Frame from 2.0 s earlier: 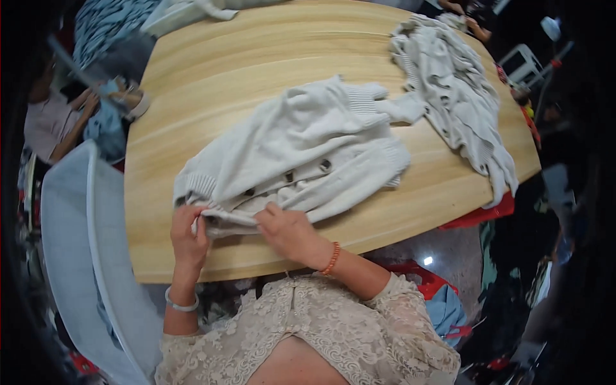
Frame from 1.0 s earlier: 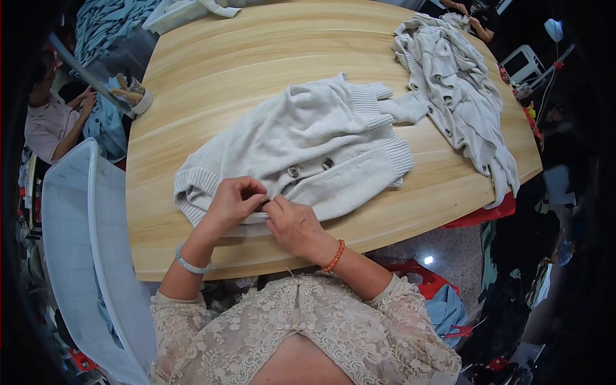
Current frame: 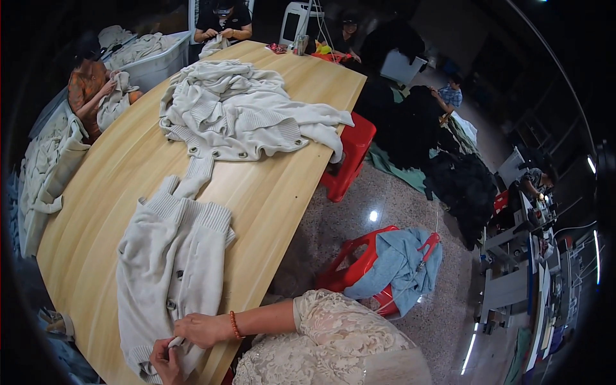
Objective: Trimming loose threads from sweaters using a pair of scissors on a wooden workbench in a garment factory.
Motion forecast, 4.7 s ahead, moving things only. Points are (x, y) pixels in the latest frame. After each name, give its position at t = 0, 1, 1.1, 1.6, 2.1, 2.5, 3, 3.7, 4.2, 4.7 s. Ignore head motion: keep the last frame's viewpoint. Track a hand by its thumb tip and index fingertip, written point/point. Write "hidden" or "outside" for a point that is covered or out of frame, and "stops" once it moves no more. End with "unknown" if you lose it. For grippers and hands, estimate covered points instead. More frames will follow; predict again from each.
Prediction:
light grey buttoned cardigan: (173, 269) (166, 293) (165, 291) (166, 292) (165, 293) (166, 295) (169, 287) (169, 281) stops
left hand: (171, 348)/(172, 342) (184, 322)/(176, 314) (186, 322)/(175, 316) (189, 325)/(184, 323) (192, 332)/(188, 324) (190, 332)/(189, 329) (185, 316)/(182, 306) (191, 306)/(190, 305) (194, 317)/(193, 310) (192, 318)/(194, 313)
right hand: (191, 339)/(187, 337) (207, 335)/(200, 331) (205, 335)/(198, 330) (201, 333)/(193, 326) (203, 329)/(189, 318) (203, 328)/(195, 326) (212, 316)/(207, 313) (202, 315)/(194, 303) (205, 307)/(196, 302) (205, 305)/(199, 304)

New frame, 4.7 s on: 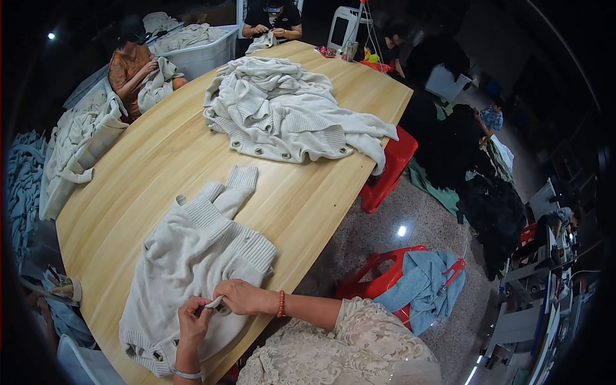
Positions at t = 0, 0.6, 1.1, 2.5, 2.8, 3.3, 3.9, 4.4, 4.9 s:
light grey buttoned cardigan: (193, 269) (190, 281) (190, 285) (190, 278) (189, 279) (186, 287) (180, 292) stops
left hand: (208, 309)/(210, 305) (214, 309)/(209, 310) (216, 314)/(216, 312) (233, 298)/(234, 288) (231, 294)/(234, 285) (228, 302)/(221, 302) (266, 278)/(263, 276) (260, 273)/(260, 273) (248, 287)/(251, 281)
right hand: (223, 298)/(218, 296) (254, 288)/(252, 284) (254, 286)/(249, 282) (244, 298)/(238, 285) (254, 290)/(241, 285) (264, 294)/(262, 288) (278, 290)/(271, 283) (271, 288)/(261, 271) (273, 281)/(261, 275)

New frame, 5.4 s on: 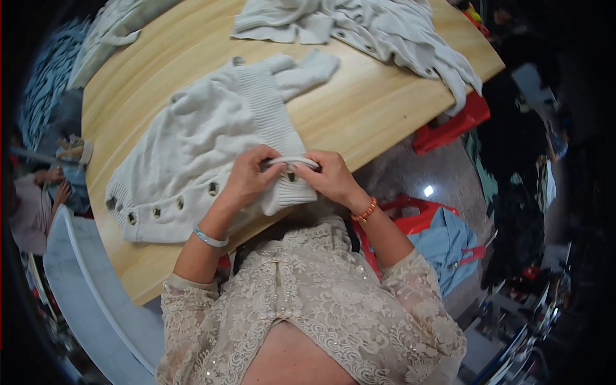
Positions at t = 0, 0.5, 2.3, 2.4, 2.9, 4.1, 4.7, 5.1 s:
light grey buttoned cardigan: (212, 154) (215, 153) (222, 143) (222, 143) (222, 143) (191, 170) (179, 151) (169, 154)
left hand: (282, 167)/(277, 161) (289, 160)/(271, 161) (265, 149)/(256, 155) (268, 149)/(259, 155) (246, 178)/(234, 159) (192, 218)/(180, 242) (202, 147)/(225, 144) (202, 130)/(219, 137)
right hand: (298, 167)/(298, 165) (376, 236)/(364, 211) (486, 346)/(474, 347) (487, 345)/(474, 347) (444, 281)/(430, 261) (214, 133)/(208, 120) (230, 128)/(235, 134) (215, 124)/(219, 132)

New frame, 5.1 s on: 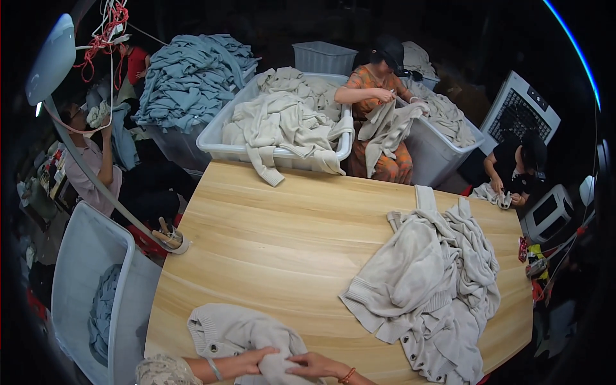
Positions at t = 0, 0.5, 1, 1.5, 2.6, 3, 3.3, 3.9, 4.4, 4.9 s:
light grey buttoned cardigan: (250, 345) (345, 66) hidden hidden hidden hidden hidden hidden hidden hidden
light grey buttoned cardigan: (404, 274) (404, 274) (399, 273) (378, 321) (391, 348) (393, 341) (377, 363) (388, 377) outside outside
pile of light grey cardigans: (462, 294) (462, 294) (458, 291) (448, 286) (443, 290) stops
left hand: (281, 351)/(287, 351) (317, 99)/(322, 94) (402, 284)/(395, 260) (394, 346)/(377, 333) (362, 350)/(368, 328) (370, 330)/(379, 319) (309, 384)/(318, 379) outside outside outside
right hand: (292, 370)/(290, 360) (378, 336)/(380, 326) (466, 281)/(480, 275) (427, 306)/(435, 289) (407, 369)/(431, 346) (417, 358)/(428, 342) outside (394, 383)/(395, 379) outside outside/(415, 381)

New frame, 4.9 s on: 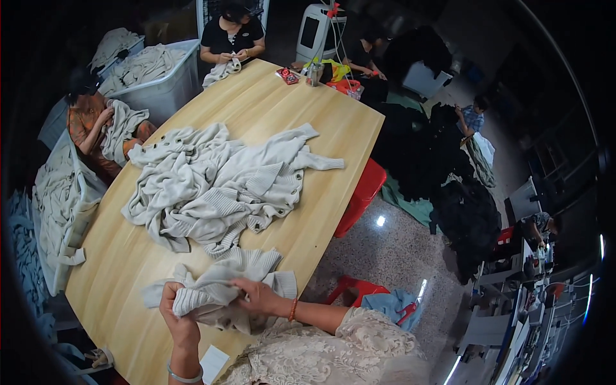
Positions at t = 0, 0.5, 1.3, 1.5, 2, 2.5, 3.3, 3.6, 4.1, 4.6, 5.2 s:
light grey buttoned cardigan: (226, 289) (218, 314) (191, 318) (190, 317) (189, 325) (193, 321) stops
red-handled thread trimmer: hidden hidden hidden hidden hidden hidden (386, 319) (399, 321) (325, 290) (281, 291) (224, 322)
left hand: (193, 297)/(185, 295) outside/(168, 353) (213, 367)/(206, 355) (205, 364)/(203, 355) (181, 379)/(183, 374) (197, 360)/(189, 350) (240, 340)/(234, 321) (248, 340)/(239, 321) (250, 308)/(240, 292) (257, 301)/(242, 283) (258, 299)/(246, 281)
right hand: (237, 301)/(228, 282) (186, 236)/(173, 216) (248, 319)/(235, 308) (249, 316)/(242, 308) (251, 299)/(248, 292) (321, 305)/(321, 291) (386, 329)/(390, 329) (403, 317)/(404, 316) (331, 296)/(329, 289) (295, 292)/(290, 287) (240, 319)/(234, 313)

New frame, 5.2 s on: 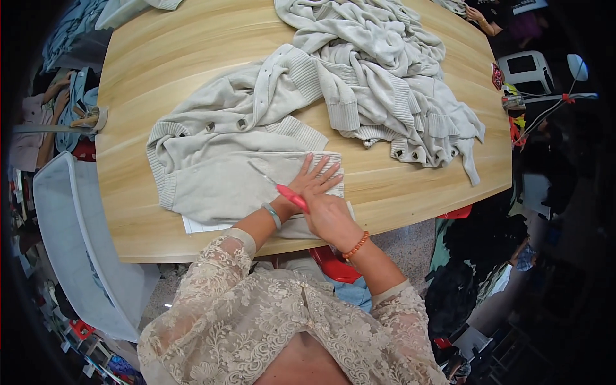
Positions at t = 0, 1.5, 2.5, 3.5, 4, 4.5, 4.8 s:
light grey buttoned cardigan: (241, 159) (241, 159) (247, 157) (257, 160) (226, 150) (233, 158) (234, 160)
red-handled thread trimmer: (289, 195) (268, 137) (322, 74) (353, 114) (378, 89) (346, 190) (271, 212)
left hand: (330, 200)/(339, 175) (206, 217)/(186, 194) (191, 132)/(190, 114) (214, 141)/(225, 122) (118, 123)/(119, 114) (171, 200)/(171, 188) (172, 198)/(170, 190)
right hand: (309, 209)/(311, 198) (264, 154)/(283, 157) (311, 98)/(314, 96) (322, 140)/(335, 137) (346, 118)/(354, 107) (355, 200)/(361, 194) (279, 220)/(279, 208)

